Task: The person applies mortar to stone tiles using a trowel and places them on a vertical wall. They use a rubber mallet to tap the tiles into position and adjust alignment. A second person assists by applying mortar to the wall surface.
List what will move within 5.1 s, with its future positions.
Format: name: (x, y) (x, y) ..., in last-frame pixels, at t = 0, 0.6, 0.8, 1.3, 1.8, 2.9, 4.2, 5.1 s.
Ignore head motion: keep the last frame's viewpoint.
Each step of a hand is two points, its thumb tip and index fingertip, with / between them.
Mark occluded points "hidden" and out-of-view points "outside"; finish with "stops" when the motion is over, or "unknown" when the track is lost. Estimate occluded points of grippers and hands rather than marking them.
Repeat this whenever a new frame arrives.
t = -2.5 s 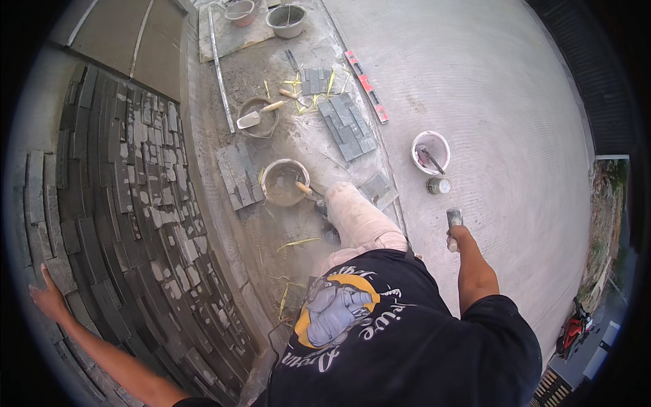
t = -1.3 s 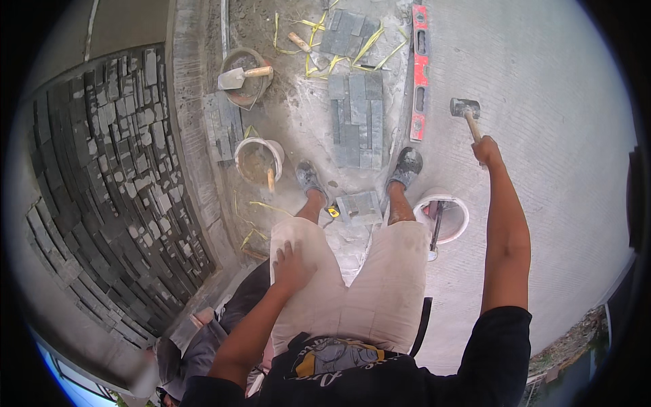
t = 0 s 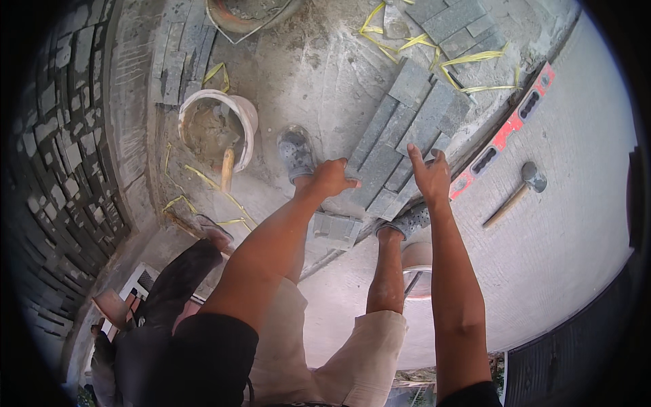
grey stacked-stone tile panel: (406, 139) (421, 173) (366, 127) outside outside outside stops
mortar-covered trowel with wooden handle: (230, 151) (230, 151) (230, 151) (230, 151) (230, 151) (218, 121) (209, 128) outside
left hand: (359, 186)/(341, 167) (399, 252)/(388, 231) (263, 258)/(239, 239) (267, 251)/(254, 237) (247, 240)/(241, 227) (229, 181)/(238, 178) (80, 217)/(101, 209) (296, 295)/(282, 278)
right hand: (408, 147)/(433, 154) (452, 181)/(447, 182) (439, 125)/(430, 114) outside outside/(333, 7) (245, 127)/(257, 118) (237, 119)/(251, 115) outside

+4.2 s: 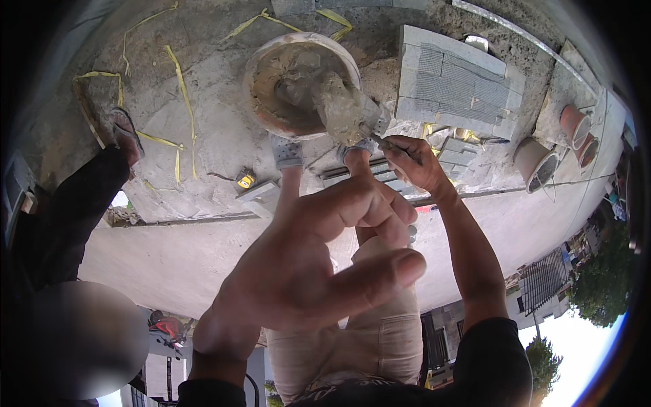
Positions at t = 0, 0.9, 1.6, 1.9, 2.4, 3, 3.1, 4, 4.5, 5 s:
mortar-covered trowel with wooden handle: (361, 124) (505, 113) (488, 127) (490, 139) (473, 125) (474, 118) (474, 118) (483, 94) (468, 138) (502, 104)
left hand: (402, 269)/(386, 239) (302, 272)/(282, 253) (306, 275)/(281, 255) (326, 221)/(311, 205) (384, 73)/(383, 90) (386, 65)/(389, 91) stops
right hand: (389, 152)/(384, 146) (492, 152)/(499, 141) (485, 148)/(484, 147) (497, 148)/(480, 153) (474, 143)/(477, 141) (483, 127)/(482, 137) (487, 131)/(490, 129) (484, 112)/(488, 111) (470, 149)/(466, 161) (494, 130)/(500, 130)

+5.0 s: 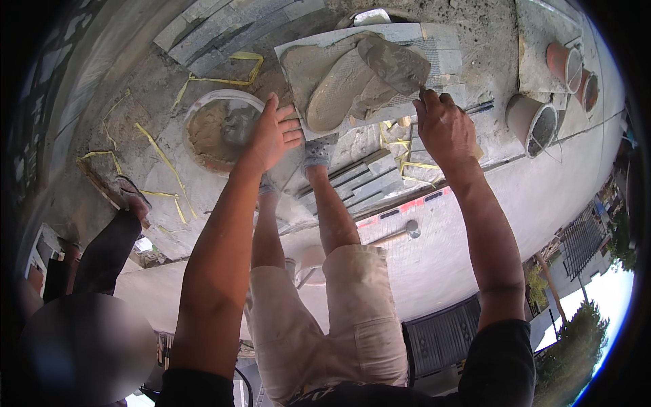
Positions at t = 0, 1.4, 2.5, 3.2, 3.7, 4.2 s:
mortar-covered trowel with wooden handle: (405, 74) (453, 75) (435, 137) (347, 102) (246, 133) (237, 137)
left hand: (269, 91)/(290, 111) (266, 92)/(280, 112) (270, 89)/(277, 113) (268, 105)/(288, 121) (290, 295)/(267, 273) (283, 287)/(263, 275)
right hand: (418, 106)/(429, 102) (460, 91)/(456, 102) (441, 160)/(432, 167) (369, 138)/(373, 141) (261, 152)/(269, 147) (249, 151)/(259, 142)

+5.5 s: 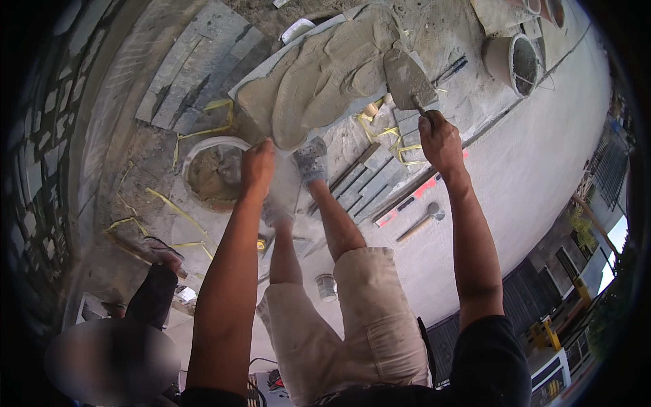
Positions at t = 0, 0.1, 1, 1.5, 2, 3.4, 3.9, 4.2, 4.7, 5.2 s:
grey stacked-stone tile panel: (320, 77) (321, 77) (326, 74) (329, 74) (316, 79) (334, 90) hidden hidden hidden hidden
mortar-covered trowel with wooden handle: (414, 92) (417, 88) (423, 77) (380, 117) (327, 191) (244, 173) stops
left hand: (267, 140)/(268, 143) (266, 141)/(266, 143) (257, 141)/(262, 145) (253, 142)/(265, 147) (248, 132)/(265, 140) (235, 152)/(252, 137) unknown
right hand: (423, 119)/(425, 121) (428, 116)/(430, 118) (436, 103)/(441, 106) (395, 143)/(393, 148) (347, 208)/(350, 205) (447, 79)/(427, 75) unknown

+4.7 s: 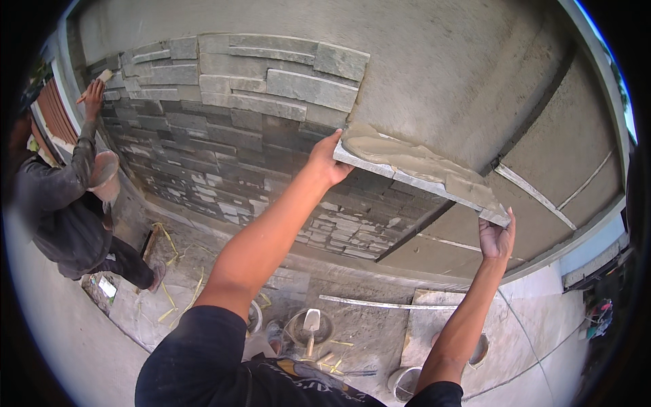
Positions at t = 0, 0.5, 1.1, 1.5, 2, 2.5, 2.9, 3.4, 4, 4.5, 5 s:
grey stacked-stone tile panel: (422, 173) (435, 144) (433, 121) (430, 120) (428, 115) (435, 115) (435, 121) (433, 127) stops
left hand: (338, 129)/(353, 130) (342, 116)/(352, 121) (368, 103)/(359, 123) (377, 108)/(359, 128) (380, 102)/(358, 125) (376, 101)/(360, 120) (356, 85)/(341, 99) (314, 250)/(304, 227) (241, 354)/(250, 341) (241, 353)/(251, 344) (245, 349)/(255, 341)
right hand: (511, 209)/(501, 202) (523, 165)/(507, 168) (524, 143)/(507, 154) (519, 143)/(508, 148) (499, 144)/(502, 153) (434, 103)/(465, 93) (407, 162)/(439, 150) (323, 397)/(328, 400) (365, 372)/(366, 369) (283, 398)/(282, 404) (303, 399)/(301, 400)

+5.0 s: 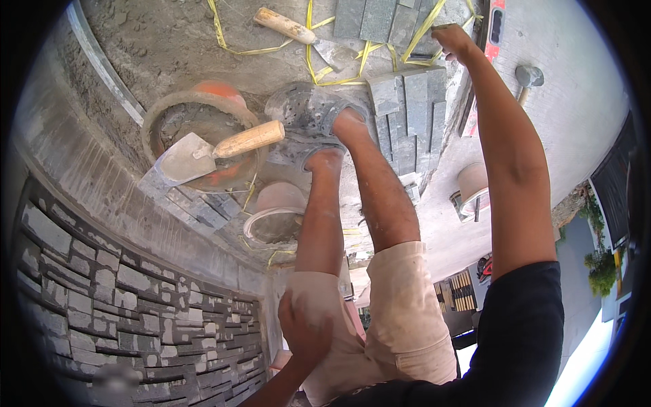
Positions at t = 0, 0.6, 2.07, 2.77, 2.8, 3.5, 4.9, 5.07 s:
rubber mallet with wooden handle: (526, 85) (526, 85) (516, 186) outside outside hidden hidden hidden
left hand: (326, 315)/(304, 294) (338, 309)/(314, 291) (231, 291)/(214, 266) outside outside unknown
right hand: (442, 41)/(443, 40) (346, 81)/(351, 72) (502, 178)/(500, 159) outside outside unknown

